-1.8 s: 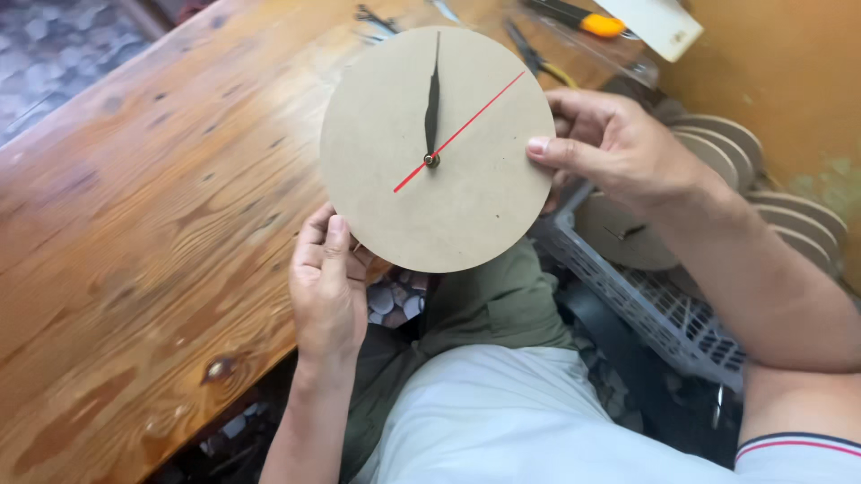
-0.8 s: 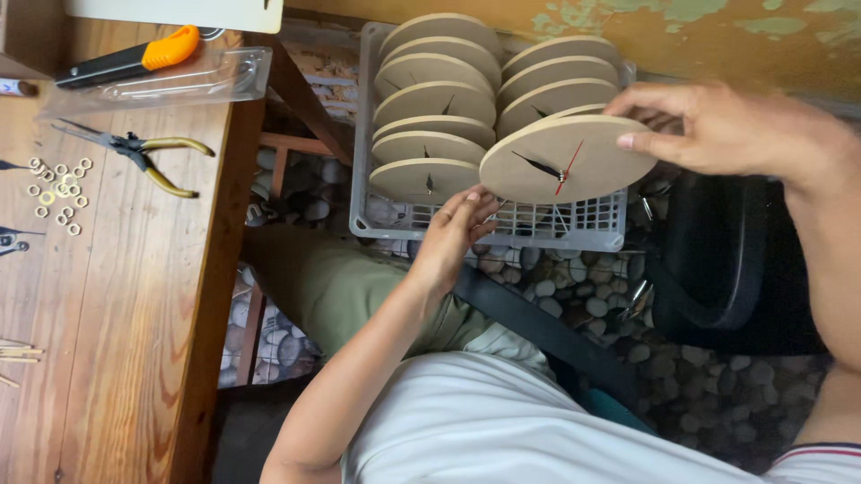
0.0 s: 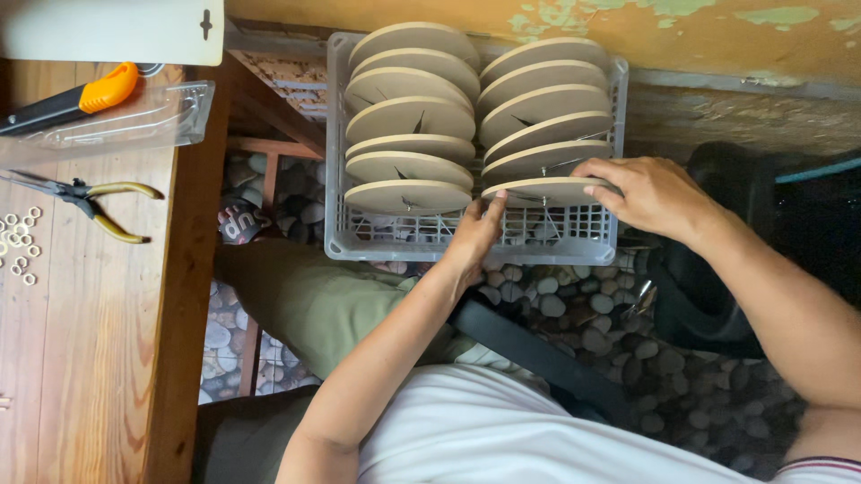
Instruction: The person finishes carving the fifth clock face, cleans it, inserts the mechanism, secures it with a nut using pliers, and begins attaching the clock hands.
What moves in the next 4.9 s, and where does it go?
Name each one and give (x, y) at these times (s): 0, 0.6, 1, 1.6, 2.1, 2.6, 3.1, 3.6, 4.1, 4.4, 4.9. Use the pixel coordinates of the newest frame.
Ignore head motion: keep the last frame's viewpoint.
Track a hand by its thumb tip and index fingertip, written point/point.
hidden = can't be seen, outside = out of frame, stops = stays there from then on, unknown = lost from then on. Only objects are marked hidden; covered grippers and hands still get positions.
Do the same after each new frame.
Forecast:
left hand: (503, 199)/(503, 202) (505, 186)/(491, 203) (503, 181)/(493, 202) (504, 186)/(497, 203) (510, 215)/(507, 185) (529, 148)/(539, 143) (535, 152)/(540, 153) (529, 149)/(537, 147) (534, 156)/(530, 151) (535, 153)/(524, 151) (437, 144)/(430, 136)
right hand: (592, 197)/(578, 183) (584, 184)/(573, 176) (584, 184)/(579, 173) (584, 186)/(587, 168) (610, 117)/(607, 96) (576, 132)/(575, 117) (574, 133)/(577, 124) (573, 130)/(575, 120) (582, 132)/(580, 113) (597, 124)/(592, 99) (589, 88)/(598, 84)

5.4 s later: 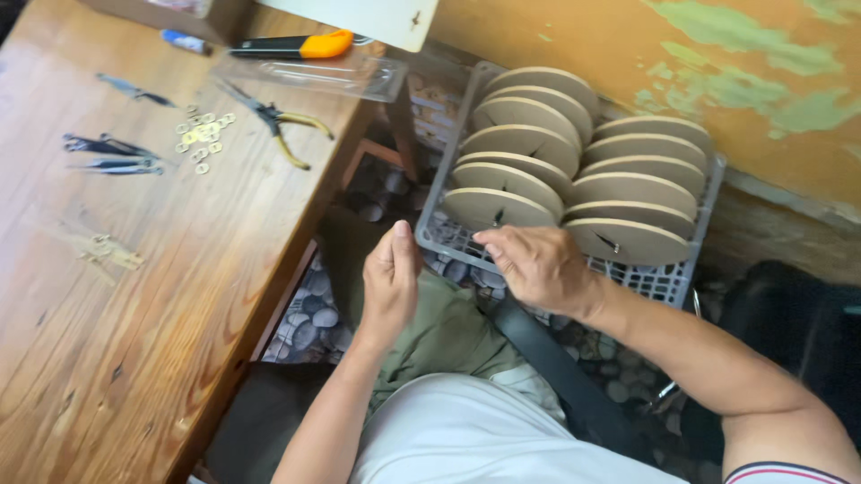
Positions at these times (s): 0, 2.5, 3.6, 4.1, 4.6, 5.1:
left hand: (402, 236)/(419, 273) outside outside outside outside outside
right hand: (493, 251)/(477, 249) outside outside outside outside outside

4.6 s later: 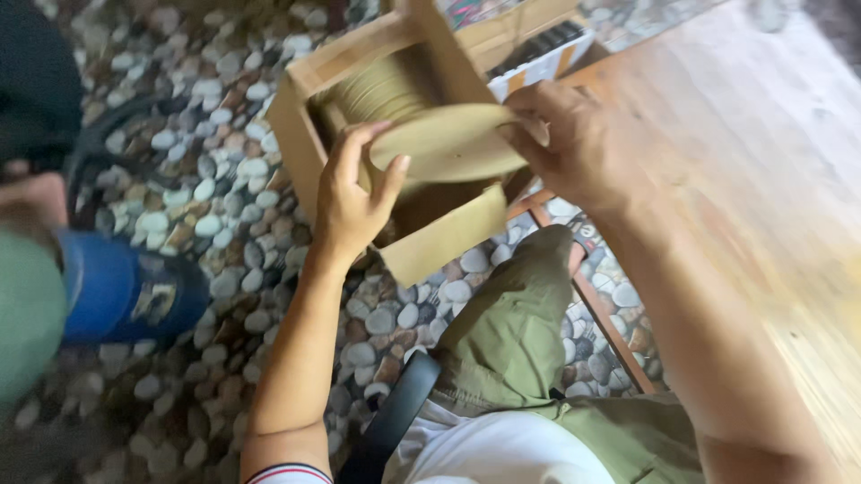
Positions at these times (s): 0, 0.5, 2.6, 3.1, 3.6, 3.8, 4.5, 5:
blank wooden disc with center hole: (448, 142) outside outside outside outside outside outside outside
left hand: (405, 167)/(394, 141) (784, 230)/(782, 218) outside outside outside outside outside outside
right hand: (507, 137)/(511, 122) outside outside outside outside outside outside outside

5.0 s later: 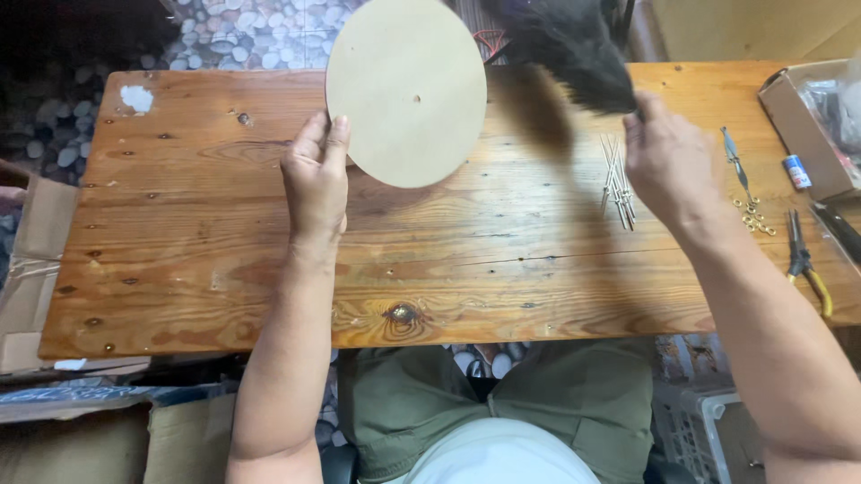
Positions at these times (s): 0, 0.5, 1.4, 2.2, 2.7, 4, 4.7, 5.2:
blank wooden disc with center hole: (408, 93) (449, 157) (449, 170) (459, 184) (459, 171) (470, 164) (480, 159) (479, 159)
black and purple feather duster: (579, 47) outside outside (813, 47) (813, 47) hidden hidden hidden
orange and black utility knife: (841, 233) (841, 233) (841, 233) (841, 233) (841, 233) (772, 219) (536, 181) (528, 175)
left hand: (343, 126)/(351, 111) (389, 156)/(394, 150) (387, 163)/(388, 184) (399, 180)/(393, 219) (392, 163)/(395, 172) (425, 190)/(424, 153) (443, 188)/(433, 145) (443, 187)/(433, 145)
right hand: (634, 129)/(643, 103) outside outside (643, 218)/(642, 208) (599, 248)/(599, 238) (786, 246)/(768, 245) (539, 202)/(533, 174) (532, 195)/(523, 168)

